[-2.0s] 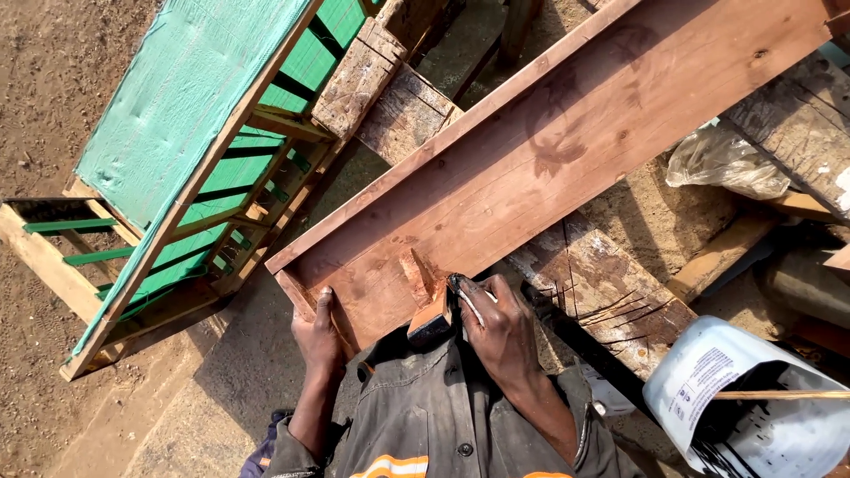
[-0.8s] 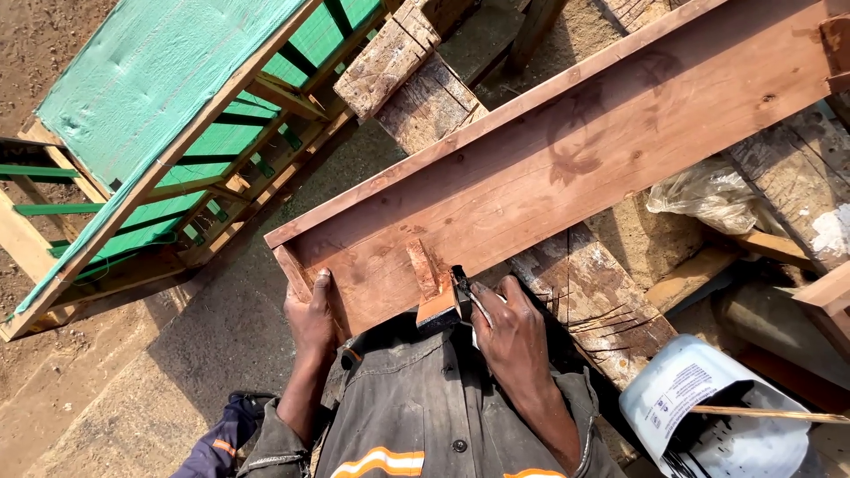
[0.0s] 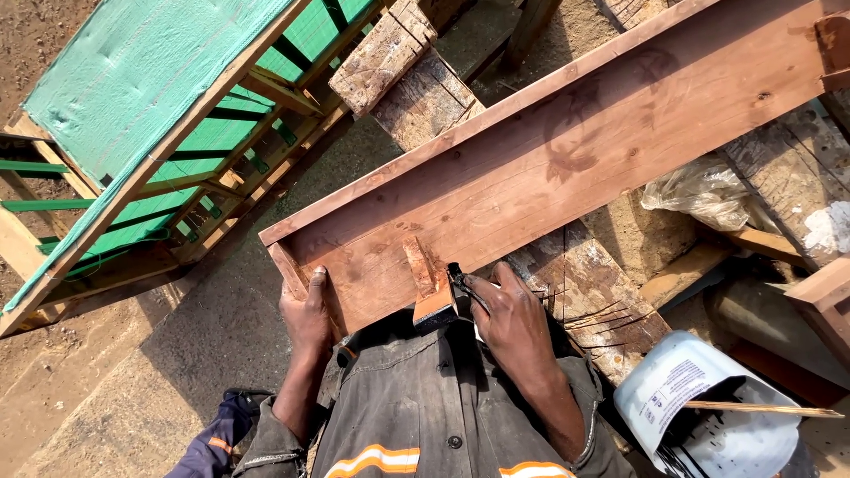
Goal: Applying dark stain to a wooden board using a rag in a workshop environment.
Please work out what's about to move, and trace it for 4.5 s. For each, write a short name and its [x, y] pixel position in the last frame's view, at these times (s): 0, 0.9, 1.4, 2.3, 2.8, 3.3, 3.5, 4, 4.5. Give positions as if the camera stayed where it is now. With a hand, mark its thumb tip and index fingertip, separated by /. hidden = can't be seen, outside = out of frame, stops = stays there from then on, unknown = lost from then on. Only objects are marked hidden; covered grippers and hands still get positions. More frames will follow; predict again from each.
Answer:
long wooden shelf board with brackets: [571, 143] [573, 145] [572, 144] [569, 151] [558, 153] [560, 152] [560, 151] [559, 153] [552, 149]
white rag with black stain: [469, 292] [463, 285] [462, 286] [478, 300] [493, 296] [493, 333] [505, 335] [492, 312] [520, 306]
right hand: [476, 302]/[468, 290] [478, 309]/[467, 299] [473, 299]/[461, 288] [478, 288]/[464, 278] [494, 285]/[479, 275] [488, 314]/[469, 300] [498, 313]/[479, 299] [493, 299]/[479, 284] [522, 292]/[512, 279]

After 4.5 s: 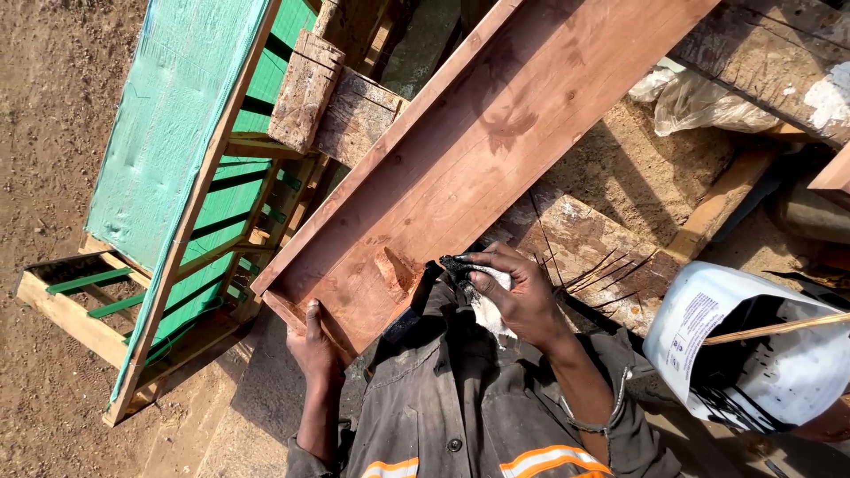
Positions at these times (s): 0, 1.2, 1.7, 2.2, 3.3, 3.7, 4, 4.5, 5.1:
long wooden shelf board with brackets: [498, 119] [492, 120] [503, 110] [472, 119] [471, 117] [474, 119] [473, 120] stops
white rag with black stain: [481, 289] [486, 292] [461, 273] [429, 268] [418, 271] [423, 272] [420, 273] [423, 267] [419, 264]
right hand: [477, 275]/[467, 265] [477, 277]/[463, 264] [451, 262]/[440, 251] [417, 273]/[408, 263] [416, 268]/[422, 270] [416, 269]/[429, 271] [412, 268]/[427, 270] [429, 258]/[433, 264] [422, 266]/[416, 262]

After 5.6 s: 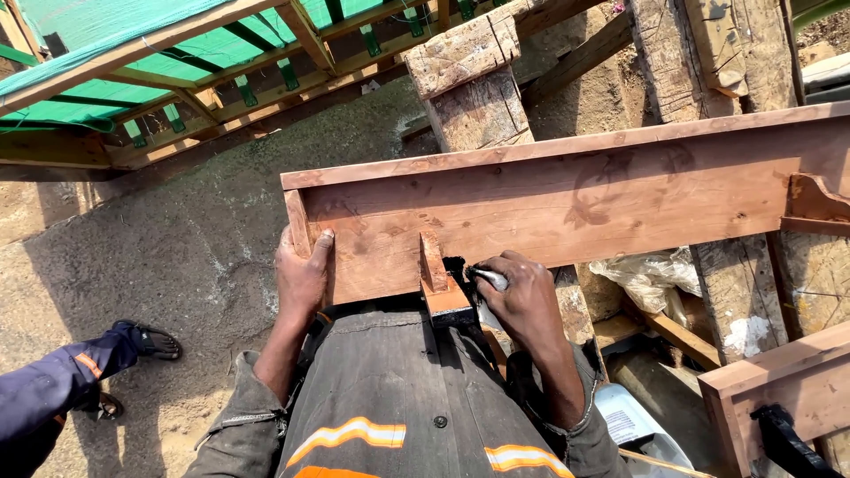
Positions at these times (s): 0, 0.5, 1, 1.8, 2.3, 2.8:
white rag with black stain: [486, 281] [478, 299] [459, 274] [457, 275] [478, 258] [462, 246]
right hand: [482, 279]/[480, 273] [474, 295]/[472, 287] [463, 268]/[455, 282] [467, 267]/[459, 286] [474, 259]/[466, 253] [461, 246]/[457, 237]

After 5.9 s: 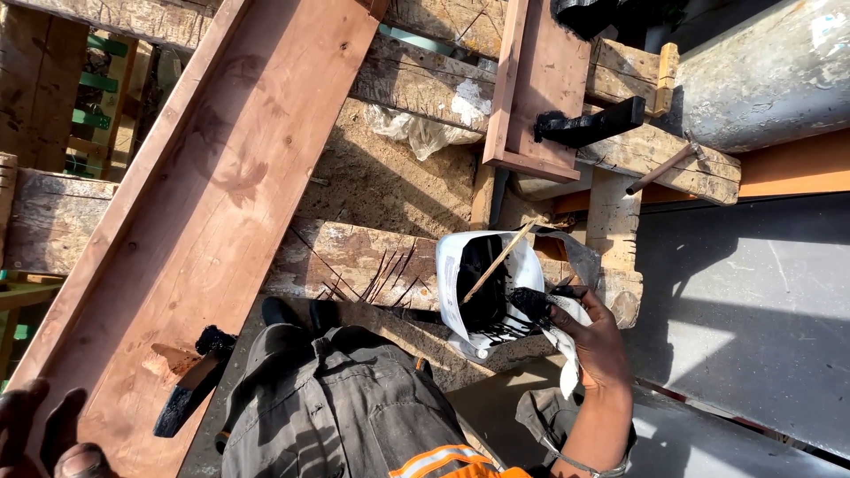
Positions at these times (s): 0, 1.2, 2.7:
white rag with black stain: [551, 319] [553, 344] [363, 338]
right hand: [550, 309]/[556, 287] [579, 319]/[563, 298] [360, 320]/[351, 286]

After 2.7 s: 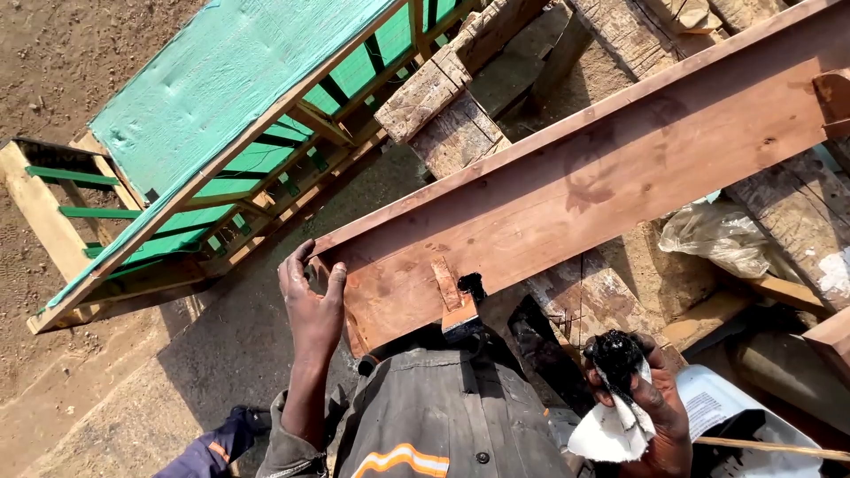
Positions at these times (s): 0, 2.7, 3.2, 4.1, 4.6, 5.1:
long wooden shelf board with brackets: [584, 175] [579, 135] [551, 140] [559, 110] [538, 96] [543, 117]
white rag with black stain: [615, 396] hidden hidden outside outside outside
left hand: [337, 266]/[313, 242] [533, 130]/[539, 109] [512, 137]/[512, 120] [532, 139]/[523, 103] [512, 105]/[498, 61] [529, 145]/[526, 124]

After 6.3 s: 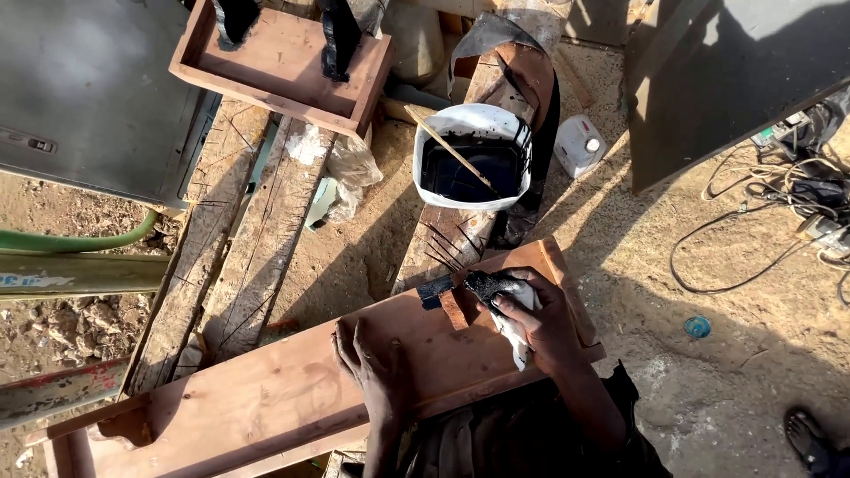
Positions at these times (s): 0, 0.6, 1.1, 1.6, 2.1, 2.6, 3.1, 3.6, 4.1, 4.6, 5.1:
white rag with black stain: [505, 305] [496, 299] [505, 293] [497, 295] [494, 293] [511, 282] [504, 282] [498, 282] [488, 288] [501, 283] [492, 285]
right hand: [498, 301]/[500, 283] [487, 296]/[492, 277] [498, 286]/[500, 270] [489, 295]/[494, 274] [484, 284]/[490, 276] [505, 275]/[505, 266] [497, 282]/[495, 266] [486, 279]/[499, 278] [481, 281]/[484, 262] [490, 268]/[488, 264] [484, 274]/[485, 261]

